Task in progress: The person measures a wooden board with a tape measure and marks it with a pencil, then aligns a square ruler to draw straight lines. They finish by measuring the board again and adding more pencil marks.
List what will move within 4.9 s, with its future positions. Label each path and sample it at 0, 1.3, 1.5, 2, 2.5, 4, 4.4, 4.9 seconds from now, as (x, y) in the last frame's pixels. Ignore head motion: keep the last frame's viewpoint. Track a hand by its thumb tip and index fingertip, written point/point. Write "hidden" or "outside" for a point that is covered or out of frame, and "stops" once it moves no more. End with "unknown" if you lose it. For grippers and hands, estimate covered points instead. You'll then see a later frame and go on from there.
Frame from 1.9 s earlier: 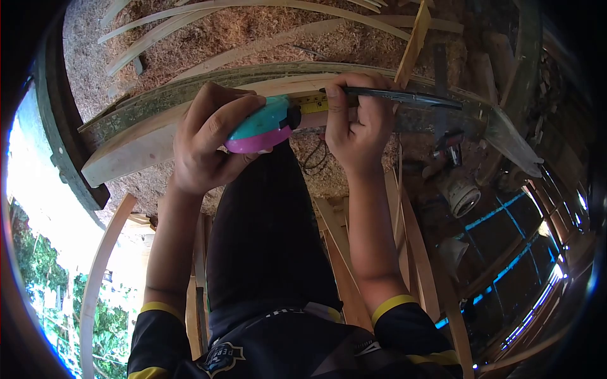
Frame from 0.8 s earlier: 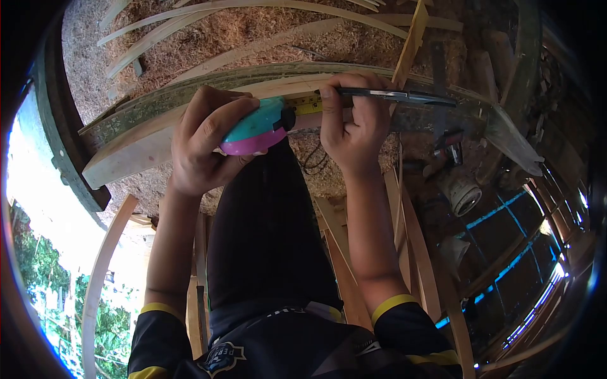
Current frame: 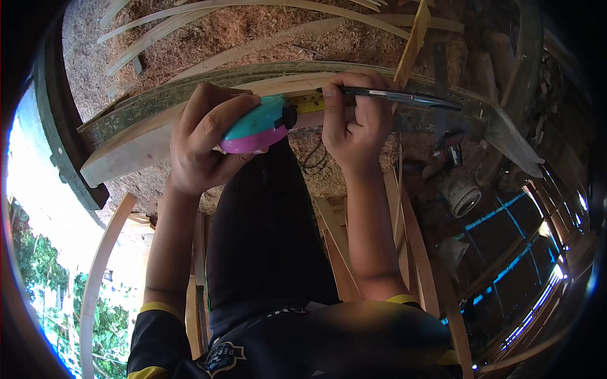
pink and teal tape measure: (256, 126) (256, 120) (243, 160) (199, 319) (193, 337) (335, 373) (373, 369) (375, 357)
black marking pencil: (394, 96) (403, 199) (411, 270) (379, 365) outside outside outside (374, 372)
left hand: (271, 147)/(258, 96) (261, 157)/(251, 120) (250, 215)/(214, 192) (222, 372)/(198, 357) (177, 378)/(202, 367) outside outside/(386, 377) outside/(386, 376)
right hand: (323, 82)/(330, 85) (412, 160)/(413, 150) (429, 237)/(423, 221) (390, 374)/(380, 365) outside outside outside outside

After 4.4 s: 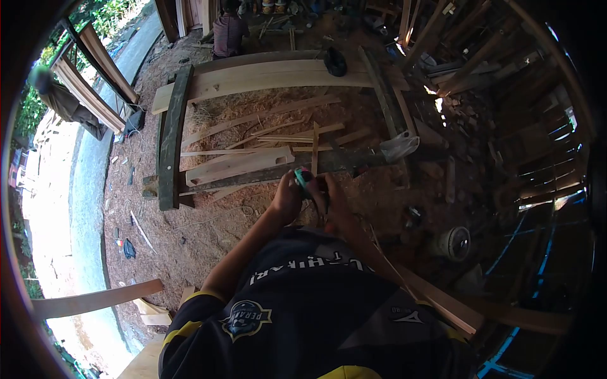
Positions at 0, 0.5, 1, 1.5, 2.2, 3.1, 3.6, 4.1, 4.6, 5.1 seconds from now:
pink and teal tape measure: (303, 180) (309, 188) (311, 177) (325, 167) (329, 164) stops
black marking pencil: (312, 203) (314, 196) (315, 190) (322, 169) hidden (349, 162) (287, 160) (297, 164) stops
metal try square with dark red handle: (342, 157) (342, 157) (342, 157) (342, 157) (340, 156) (344, 143) (276, 149) stops
left hand: (293, 174)/(310, 176) (293, 172)/(308, 174) (276, 164)/(286, 169) (271, 163)/(275, 167) (314, 152)/(317, 155) (282, 151)/(285, 151) (272, 141)/(267, 138) (273, 143)/(269, 142) (275, 147)/(274, 134) (274, 147)/(272, 135)
right hand: (306, 186)/(313, 181) (308, 188)/(316, 182) (301, 181)/(315, 174) (317, 166)/(330, 156) (351, 174)/(353, 164) (340, 160)/(347, 153) (279, 162)/(286, 155) (290, 167)/(291, 157) (291, 164)/(290, 157) (290, 162)/(289, 155)

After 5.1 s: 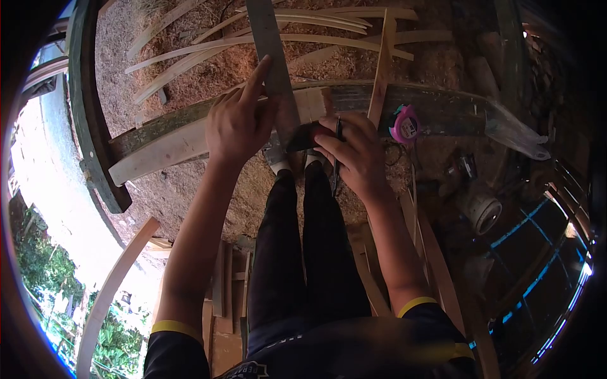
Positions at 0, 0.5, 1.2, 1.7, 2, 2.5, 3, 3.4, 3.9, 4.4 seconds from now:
black marking pencil: (337, 157) (336, 163) (320, 196) (388, 125) (384, 119) (365, 187) (342, 203) (339, 204) (324, 194) (323, 158)
metal try square with dark red handle: (277, 81) (289, 85) (278, 79) (290, 75) (313, 67) (316, 103) (317, 126) (308, 137) (309, 135) (305, 133)
left hand: (275, 100)/(266, 58) (261, 101)/(266, 69) (251, 154)/(251, 141) (225, 64)/(236, 65) (265, 40)/(268, 47) (300, 46)/(291, 46) (262, 80)/(270, 68) (271, 90)/(269, 73) (277, 93)/(273, 71) (275, 94)/(276, 73)
right hand: (322, 149)/(320, 137) (321, 162)/(320, 148) (292, 191)/(309, 184) (356, 102)/(384, 75) (362, 107)/(385, 88) (341, 154)/(346, 155) (326, 173)/(327, 178) (324, 172)/(322, 173) (317, 158)/(322, 139) (308, 134)/(314, 113)

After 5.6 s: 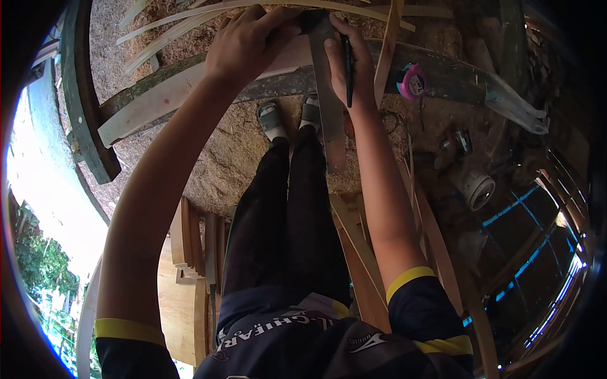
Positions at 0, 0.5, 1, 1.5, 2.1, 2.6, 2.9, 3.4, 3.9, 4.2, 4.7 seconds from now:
left hand: (294, 31)/(296, 12) (291, 32)/(298, 11) (289, 34)/(281, 12) (290, 34)/(284, 12) (286, 37)/(283, 9) (285, 37)/(280, 11) (289, 34)/(284, 11) (291, 34)/(287, 10) stops

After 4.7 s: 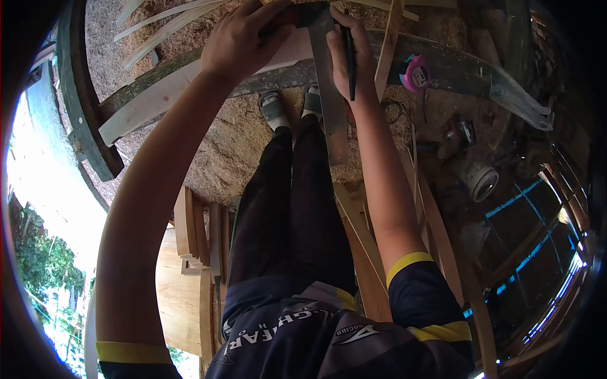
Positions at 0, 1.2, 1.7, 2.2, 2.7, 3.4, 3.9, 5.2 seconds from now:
black marking pencil: (350, 62) (347, 61) (365, 45) hidden hidden hidden outside outside
metal try square with dark red handle: (328, 72) (326, 75) (326, 75) (325, 71) (329, 66) (333, 35) (324, 25) (326, 46)
right hand: (328, 33)/(328, 13) (329, 32)/(332, 8) (343, 34)/(340, 25) (338, 49)/(338, 46) (348, 36)/(349, 34) outside outside outside

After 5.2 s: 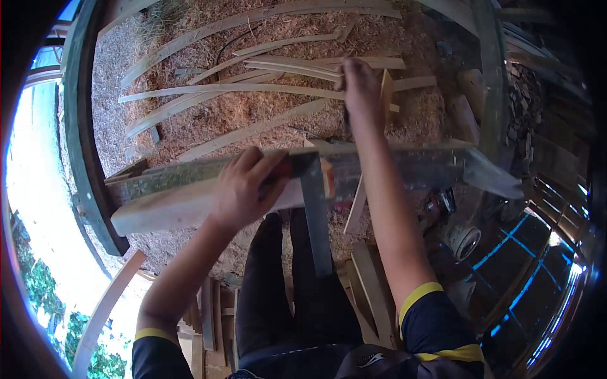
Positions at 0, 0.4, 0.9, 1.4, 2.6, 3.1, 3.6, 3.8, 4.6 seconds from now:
black marking pencil: (345, 106) (405, 202) (355, 188) (352, 179) (350, 182) (347, 183) (348, 183) (346, 183) (341, 184)
metal try square with dark red handle: (315, 204) (315, 219) (314, 223) stops
right hand: (343, 64)/(341, 67) (382, 186)/(387, 153) (313, 179)/(313, 177) (307, 176)/(314, 178) (307, 180)/(313, 180) (304, 181)/(311, 183) stops

